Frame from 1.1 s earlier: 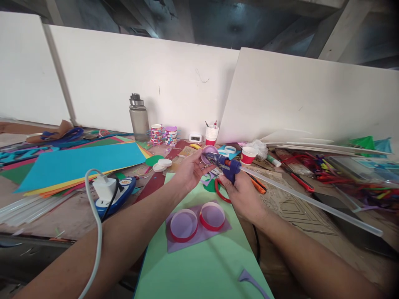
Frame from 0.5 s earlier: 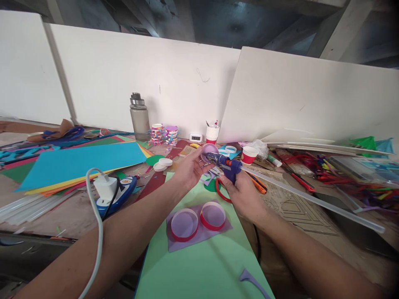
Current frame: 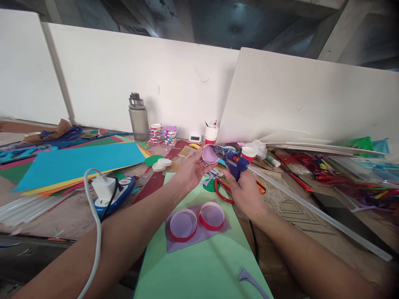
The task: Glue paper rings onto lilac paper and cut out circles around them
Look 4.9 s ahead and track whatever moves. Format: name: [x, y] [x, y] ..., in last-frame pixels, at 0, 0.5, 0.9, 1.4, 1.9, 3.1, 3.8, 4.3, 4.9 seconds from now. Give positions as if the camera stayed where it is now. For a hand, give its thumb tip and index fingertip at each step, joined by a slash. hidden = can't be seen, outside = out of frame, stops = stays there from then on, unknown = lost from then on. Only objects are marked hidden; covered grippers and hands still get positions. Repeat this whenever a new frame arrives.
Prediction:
blue hot glue gun: [233, 160] [232, 160] [232, 162] [231, 162] [229, 164] [230, 163] [229, 164] [225, 168] [225, 167]
round lilac paper piece with ring rim: [210, 154] [209, 154] [209, 154] [207, 154] [207, 153] [208, 153] [206, 148] [203, 151] [203, 151]
left hand: [203, 149]/[205, 147] [201, 149]/[204, 148] [204, 148]/[207, 148] [201, 148]/[205, 147] [200, 148]/[205, 147] [205, 146]/[209, 146] [203, 143]/[203, 146] [198, 143]/[203, 144] [197, 142]/[203, 144]
right hand: [226, 170]/[224, 165] [225, 169]/[225, 166] [224, 171]/[225, 166] [224, 171]/[225, 168] [224, 173]/[222, 169] [224, 172]/[225, 163] [224, 173]/[224, 162] [218, 176]/[217, 171] [219, 176]/[217, 168]

